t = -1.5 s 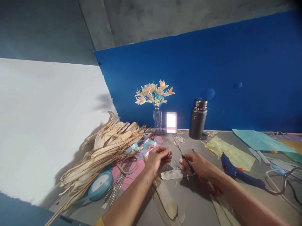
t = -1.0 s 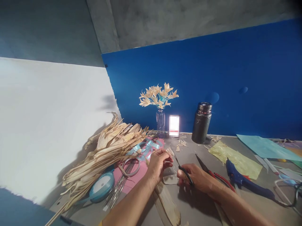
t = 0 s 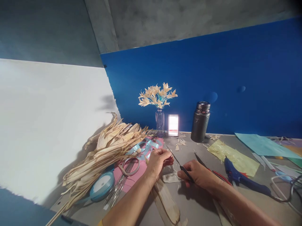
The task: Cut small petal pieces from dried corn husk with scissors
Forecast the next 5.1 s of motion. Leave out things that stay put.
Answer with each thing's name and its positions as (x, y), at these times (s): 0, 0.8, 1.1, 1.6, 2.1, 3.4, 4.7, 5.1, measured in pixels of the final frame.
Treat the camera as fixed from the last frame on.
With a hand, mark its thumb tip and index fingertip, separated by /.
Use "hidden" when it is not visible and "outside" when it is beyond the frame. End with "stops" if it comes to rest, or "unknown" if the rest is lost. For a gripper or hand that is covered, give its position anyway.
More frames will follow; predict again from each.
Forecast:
small black-handled scissors: (181, 167) (184, 160) (187, 155) (186, 158) (185, 158) (188, 154) (183, 157) (185, 155)
small corn husk piece: (170, 153) (181, 165) (171, 155) (172, 156) (181, 165) (172, 155) (179, 162) (176, 161)
left hand: (173, 152)/(170, 156) (179, 168)/(180, 171) (168, 159)/(172, 160) (171, 162)/(173, 166) (179, 166)/(181, 171) (170, 162)/(172, 166) (176, 161)/(175, 167) (169, 160)/(172, 163)
right hand: (178, 174)/(187, 182) (185, 167)/(186, 167) (187, 165)/(185, 163) (186, 166)/(186, 165) (185, 166)/(183, 165) (186, 162)/(186, 161) (183, 163)/(183, 161) (185, 163)/(186, 163)

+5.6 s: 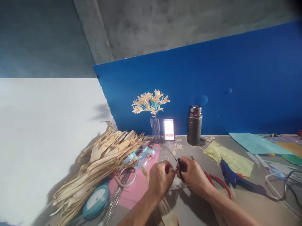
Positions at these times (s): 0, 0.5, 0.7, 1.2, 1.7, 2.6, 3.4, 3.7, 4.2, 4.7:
small black-handled scissors: (178, 163) (183, 160) (183, 159) (187, 157) (187, 155) (187, 158) (185, 160) (189, 158) (188, 156) (193, 153)
small corn husk piece: (175, 170) (174, 162) (174, 166) (177, 165) (176, 168) (175, 166) (177, 167) (181, 173) (179, 169) (176, 167)
left hand: (167, 167)/(170, 170) (178, 164)/(178, 169) (174, 162)/(173, 169) (180, 168)/(177, 174) (175, 165)/(176, 172) (167, 165)/(174, 163) (177, 169)/(173, 176) (183, 176)/(180, 180) (181, 171)/(176, 176) (178, 171)/(174, 174)
right hand: (180, 170)/(182, 171) (175, 168)/(178, 166) (175, 167)/(179, 166) (181, 163)/(181, 162) (180, 163)/(182, 161) (181, 171)/(180, 165) (180, 169)/(179, 166) (185, 176)/(182, 171) (182, 170)/(179, 166) (189, 166)/(184, 162)

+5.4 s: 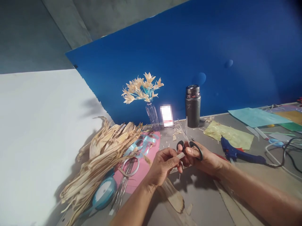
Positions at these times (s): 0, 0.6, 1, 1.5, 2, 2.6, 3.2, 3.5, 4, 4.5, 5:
small black-handled scissors: (188, 143) (188, 140) (191, 140) (183, 145) (176, 158) (177, 161) (178, 162) (188, 140) (189, 138) (172, 157) (172, 158)
small corn husk piece: (181, 156) (181, 157) (179, 158) (172, 152) (163, 149) (162, 149) (163, 151) (171, 147) (176, 150) (166, 142) (167, 143)
left hand: (180, 159)/(177, 164) (181, 160)/(176, 164) (178, 161)/(175, 164) (170, 151)/(169, 154) (160, 148)/(159, 151) (161, 149)/(159, 152) (160, 150)/(159, 153) (169, 147)/(169, 152) (177, 153)/(175, 156) (167, 147)/(167, 152) (169, 148)/(169, 153)
right hand: (186, 152)/(180, 153) (186, 149)/(181, 150) (186, 152)/(187, 153) (178, 153)/(179, 158) (177, 165)/(176, 177) (178, 169)/(183, 181) (176, 171)/(191, 179) (178, 148)/(178, 145) (180, 147)/(179, 147) (168, 165)/(175, 176) (167, 167)/(175, 177)

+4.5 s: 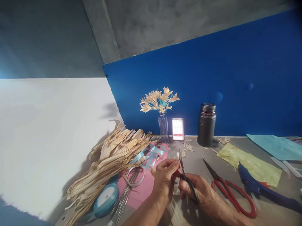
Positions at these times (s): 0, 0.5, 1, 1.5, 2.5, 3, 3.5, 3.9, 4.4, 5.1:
small black-handled scissors: (184, 175) (183, 176) (183, 175) (183, 176) (184, 177) (184, 177) (184, 176) (183, 178) (183, 178) (194, 167)
small corn husk piece: (178, 156) (179, 157) (180, 157) (179, 157) (180, 159) (180, 160) (179, 159) (176, 158) (177, 158) (180, 162)
right hand: (180, 182)/(185, 198) (178, 184)/(185, 199) (179, 185)/(186, 198) (178, 185)/(184, 197) (178, 187)/(184, 200) (179, 187)/(184, 199) (179, 187)/(185, 198) (175, 190)/(187, 200) (176, 192)/(188, 198) (185, 174)/(186, 178)

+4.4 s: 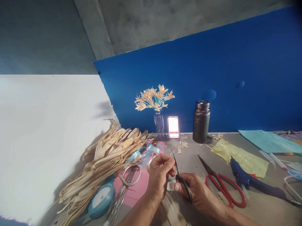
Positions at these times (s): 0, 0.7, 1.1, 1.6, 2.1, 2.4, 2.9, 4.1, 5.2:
small black-handled scissors: (178, 175) (189, 163) (192, 161) (196, 157) (194, 159) (188, 164) (183, 171) (195, 155) (189, 177)
small corn husk piece: (172, 156) (176, 160) (184, 176) (182, 167) (182, 168) (179, 166) (174, 160) (183, 168) (175, 166)
left hand: (175, 160)/(171, 166) (177, 162)/(174, 164) (183, 177)/(183, 177) (182, 165)/(179, 169) (183, 170)/(180, 171) (181, 164)/(177, 168) (178, 161)/(175, 166) (183, 169)/(181, 172) (176, 168)/(176, 169)
right hand: (171, 189)/(184, 193) (180, 171)/(182, 174) (187, 173)/(187, 170) (185, 166)/(187, 164) (183, 168)/(185, 168) (180, 171)/(183, 177) (180, 180)/(192, 191) (186, 165)/(187, 165) (193, 190)/(201, 201)

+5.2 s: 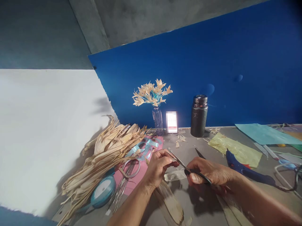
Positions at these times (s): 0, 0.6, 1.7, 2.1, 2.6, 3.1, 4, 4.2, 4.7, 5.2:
small black-handled scissors: (186, 168) (186, 167) (190, 150) (191, 150) (191, 150) (187, 154) (183, 167) (183, 166) (193, 149) (189, 153)
small corn husk piece: (172, 158) (172, 155) (178, 159) (178, 158) (178, 159) (174, 157) (170, 156) (170, 156) (179, 160) (181, 164)
left hand: (173, 160)/(173, 161) (173, 157)/(171, 159) (178, 157)/(176, 162) (176, 155)/(177, 162) (176, 157)/(177, 162) (177, 158)/(174, 161) (173, 157)/(171, 161) (172, 157)/(171, 160) (178, 163)/(178, 162) (183, 163)/(179, 166)
right hand: (189, 179)/(196, 189) (188, 179)/(198, 185) (182, 163)/(183, 160) (182, 161)/(184, 159) (183, 162)/(185, 161) (181, 163)/(185, 169) (182, 176)/(196, 186) (181, 174)/(193, 186) (183, 161)/(184, 158) (180, 165)/(183, 164)

